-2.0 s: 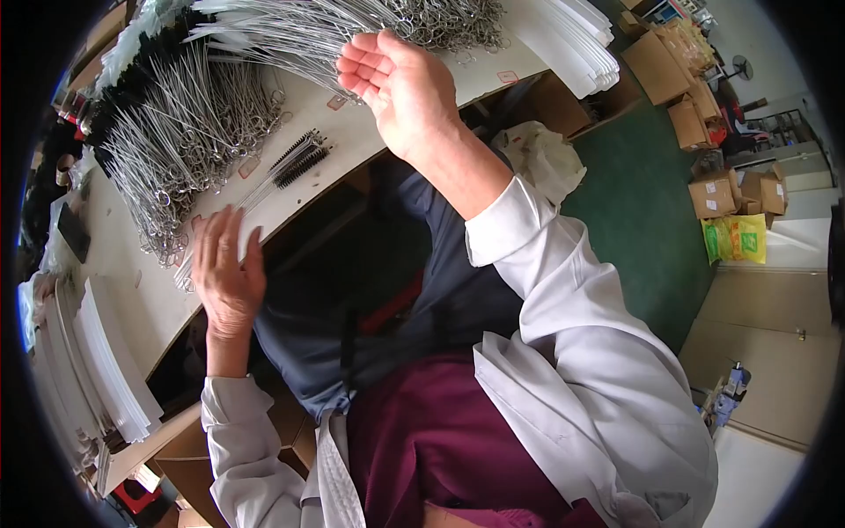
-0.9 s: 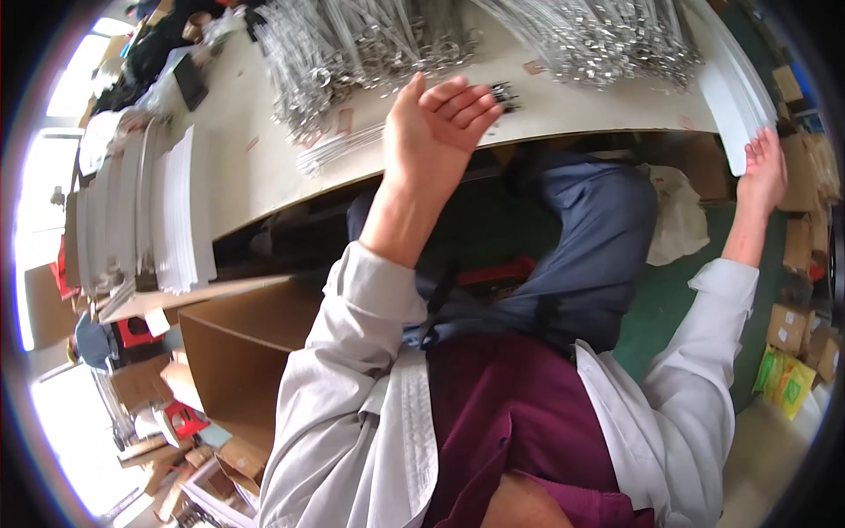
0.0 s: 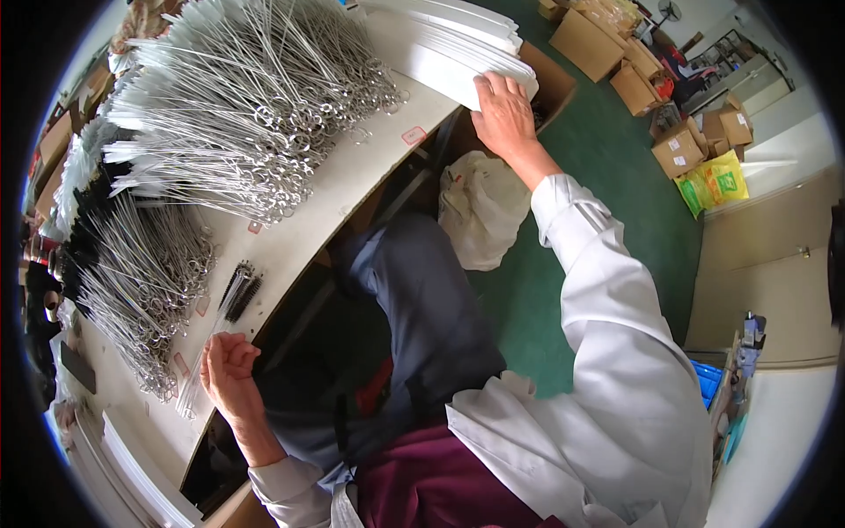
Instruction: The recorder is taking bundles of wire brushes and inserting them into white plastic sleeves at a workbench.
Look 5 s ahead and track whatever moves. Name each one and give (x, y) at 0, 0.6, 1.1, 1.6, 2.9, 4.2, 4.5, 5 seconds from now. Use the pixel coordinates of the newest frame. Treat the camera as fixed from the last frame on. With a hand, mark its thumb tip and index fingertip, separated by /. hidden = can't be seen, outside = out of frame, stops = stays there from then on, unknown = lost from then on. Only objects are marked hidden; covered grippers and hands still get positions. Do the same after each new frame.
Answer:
long white cardboard sleeve box: hidden hidden (509, 53) (263, 126) (250, 420) (238, 447) (239, 436) (252, 433)
left hand: (211, 340)/(226, 336) (208, 340)/(221, 332) (211, 333)/(224, 329) (219, 354)/(232, 350) (275, 427)/(234, 376) (274, 402)/(235, 380) (274, 399)/(236, 374) (285, 398)/(252, 375)
right hand: (476, 111)/(479, 79) (491, 103)/(496, 66) (512, 61)/(502, 59) (326, 110)/(260, 146) (302, 403)/(246, 386) (272, 382)/(280, 368) (264, 380)/(274, 370) (263, 372)/(280, 380)

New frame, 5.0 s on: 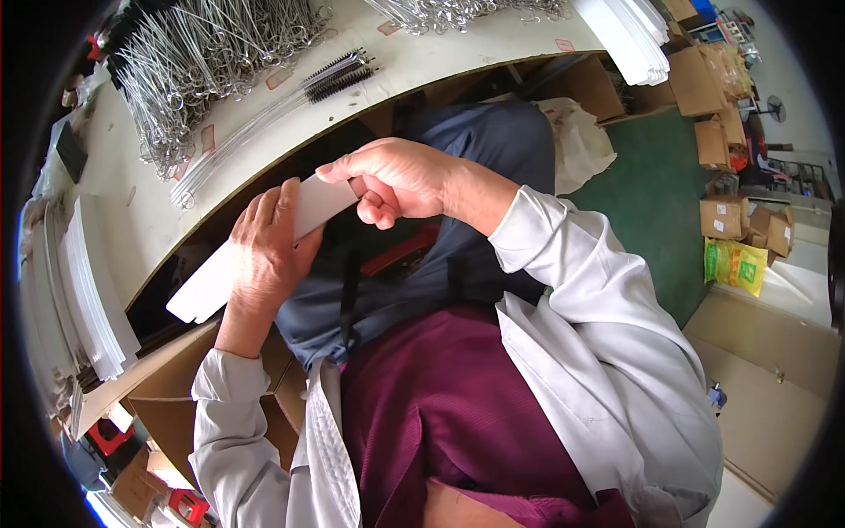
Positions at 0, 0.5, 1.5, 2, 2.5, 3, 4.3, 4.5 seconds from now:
long white cardboard sleeve box: (256, 246) (259, 243) (291, 204) (281, 201) (264, 156) (260, 134) (280, 187) (293, 217)
left hand: (312, 222)/(293, 176) (318, 213)/(298, 168) (294, 229)/(269, 182) (283, 234)/(253, 183) (280, 180)/(251, 137) (279, 150)/(249, 119) (255, 239)/(227, 199) (313, 245)/(280, 194)
right hand: (320, 169)/(327, 192) (338, 201)/(305, 157) (333, 203)/(310, 162) (345, 192)/(317, 143) (336, 133)/(311, 98) (331, 113)/(308, 81) (376, 127)/(348, 105) (347, 170)/(315, 155)

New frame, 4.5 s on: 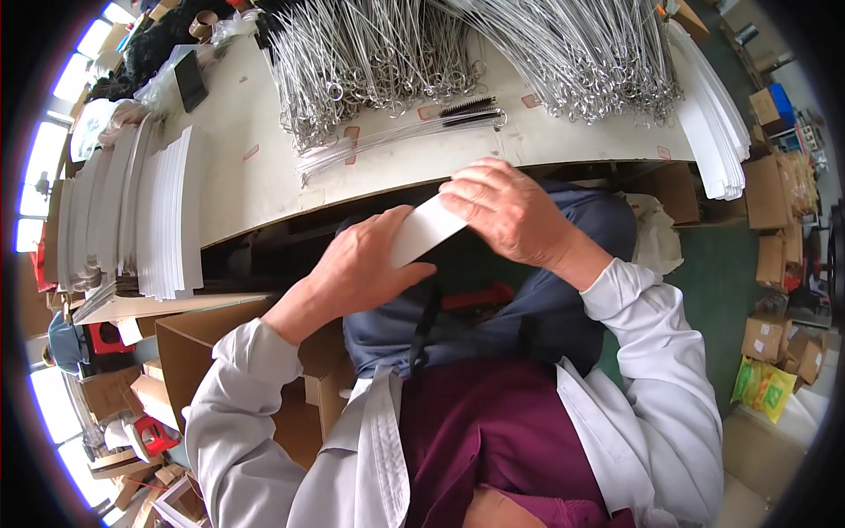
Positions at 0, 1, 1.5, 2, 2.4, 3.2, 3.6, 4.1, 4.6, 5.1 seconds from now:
long white cardboard sleeve box: (412, 238) (418, 250) (430, 252) (441, 252) (431, 256) (430, 264) (434, 267) (434, 270) (436, 276) (425, 273)
left hand: (421, 267)/(404, 214) (431, 270)/(405, 227) (447, 268)/(428, 214) (449, 267)/(442, 226) (454, 276)/(428, 230) (448, 264)/(423, 240) (447, 270)/(423, 246) (447, 277)/(424, 248) (450, 282)/(427, 252) (446, 280)/(418, 243)
right hand: (470, 215)/(449, 194) (442, 230)/(439, 210) (438, 246)/(440, 246) (446, 250)/(458, 208) (442, 256)/(439, 238) (430, 241)/(440, 243) (437, 239)/(444, 249) (438, 245)/(446, 256) (440, 256)/(447, 261) (432, 276)/(428, 251)

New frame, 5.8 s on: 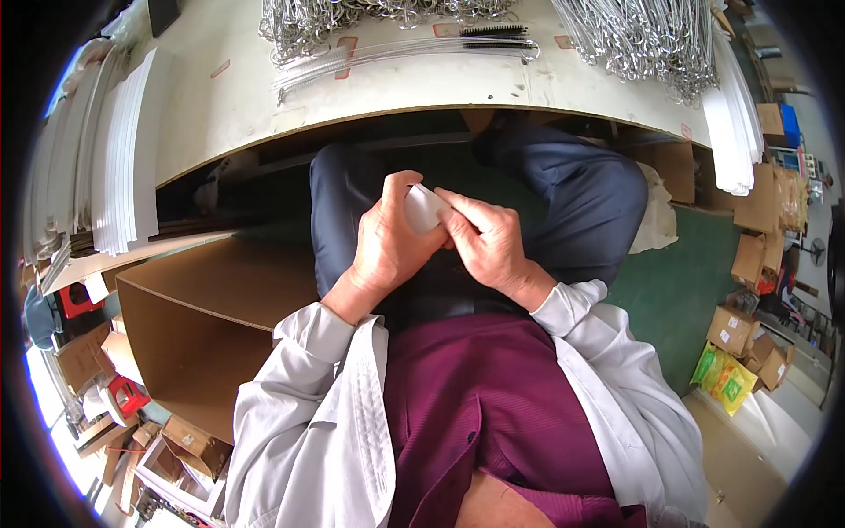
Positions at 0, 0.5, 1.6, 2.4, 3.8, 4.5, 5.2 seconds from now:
long white cardboard sleeve box: (420, 213) (416, 211) (412, 214) (418, 211) (242, 232) (252, 174) (237, 158)
small bundle of wire brushes: (403, 50) (403, 50) (403, 50) (403, 50) (397, 81) (425, 160) (448, 204)
left hand: (443, 218)/(414, 176) (441, 216)/(416, 176) (429, 218)/(405, 177) (426, 217)/(411, 176) (160, 183)/(197, 171) (161, 160)/(192, 121) (148, 155)/(173, 113)
right hand: (444, 208)/(436, 188) (436, 206)/(435, 191) (428, 220)/(430, 200) (422, 219)/(418, 189) (414, 90)/(407, 81) (444, 170)/(431, 192) (465, 213)/(464, 240)

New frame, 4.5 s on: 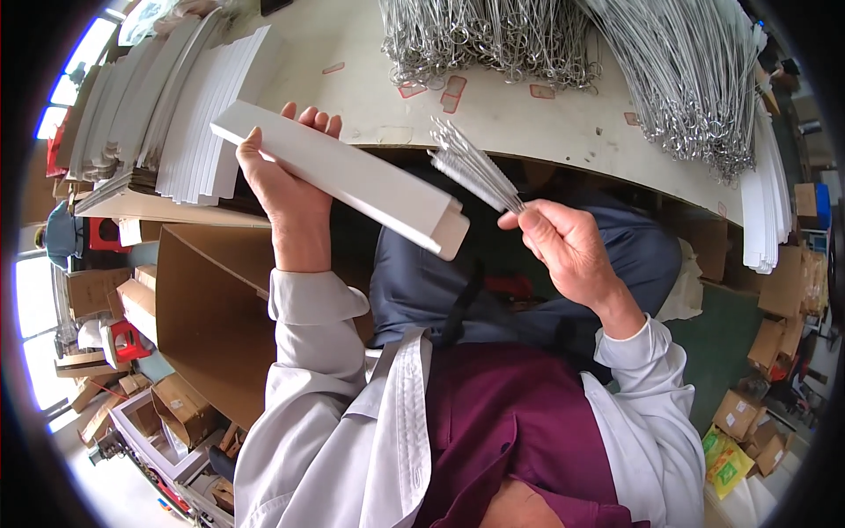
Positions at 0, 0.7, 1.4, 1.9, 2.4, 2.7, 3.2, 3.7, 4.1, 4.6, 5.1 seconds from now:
long white cardboard sleeve box: (343, 174) (333, 156) (336, 157) (382, 166) (349, 170) (379, 162) (403, 224) (417, 255) (432, 258) (453, 257) (470, 258)
small bundle of wire brushes: (508, 201) (516, 243) (517, 244) (504, 235) (507, 218) (512, 219) (519, 221) (527, 224) (522, 232) (518, 231) (516, 235)
left hand: (261, 132)/(297, 108) (250, 123)/(282, 94) (253, 122)/(287, 95) (305, 115)/(348, 97) (269, 138)/(305, 115) (320, 133)/(367, 120) (452, 262)/(468, 202) (453, 257)/(451, 221) (472, 263)/(462, 228) (478, 266)/(467, 228) (484, 270)/(475, 233)
right hand: (525, 212)/(506, 229) (530, 253)/(523, 277) (532, 250)/(528, 280) (510, 237)/(513, 261) (523, 268)/(526, 228) (462, 242)/(487, 192) (503, 255)/(517, 230) (538, 201)/(557, 204) (543, 202)/(536, 194) (526, 226)/(525, 209) (514, 236)/(517, 228)

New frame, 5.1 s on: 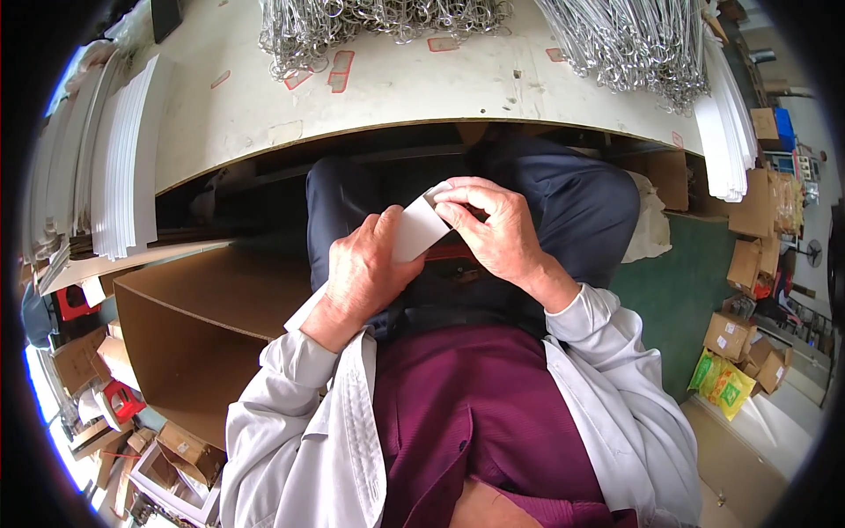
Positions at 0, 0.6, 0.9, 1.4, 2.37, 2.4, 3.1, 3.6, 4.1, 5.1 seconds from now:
long white cardboard sleeve box: (399, 240) (411, 234) (410, 231) (419, 232) (422, 232) (422, 232) (431, 230) (424, 236) (412, 233) (161, 133)
left hand: (419, 249)/(399, 212) (427, 251)/(399, 206) (425, 251)/(395, 204) (439, 250)/(416, 191) (438, 242)/(417, 200) (438, 243)/(417, 200) (441, 241)/(423, 206) (437, 247)/(417, 204) (429, 241)/(402, 200) (169, 126)/(151, 106)
right hand: (441, 208)/(443, 197) (444, 224)/(447, 187) (447, 217)/(441, 194) (453, 221)/(430, 212) (435, 215)/(435, 208) (435, 215)/(436, 209) (444, 204)/(449, 212) (438, 215)/(441, 215) (420, 233)/(416, 202) (460, 98)/(461, 95)

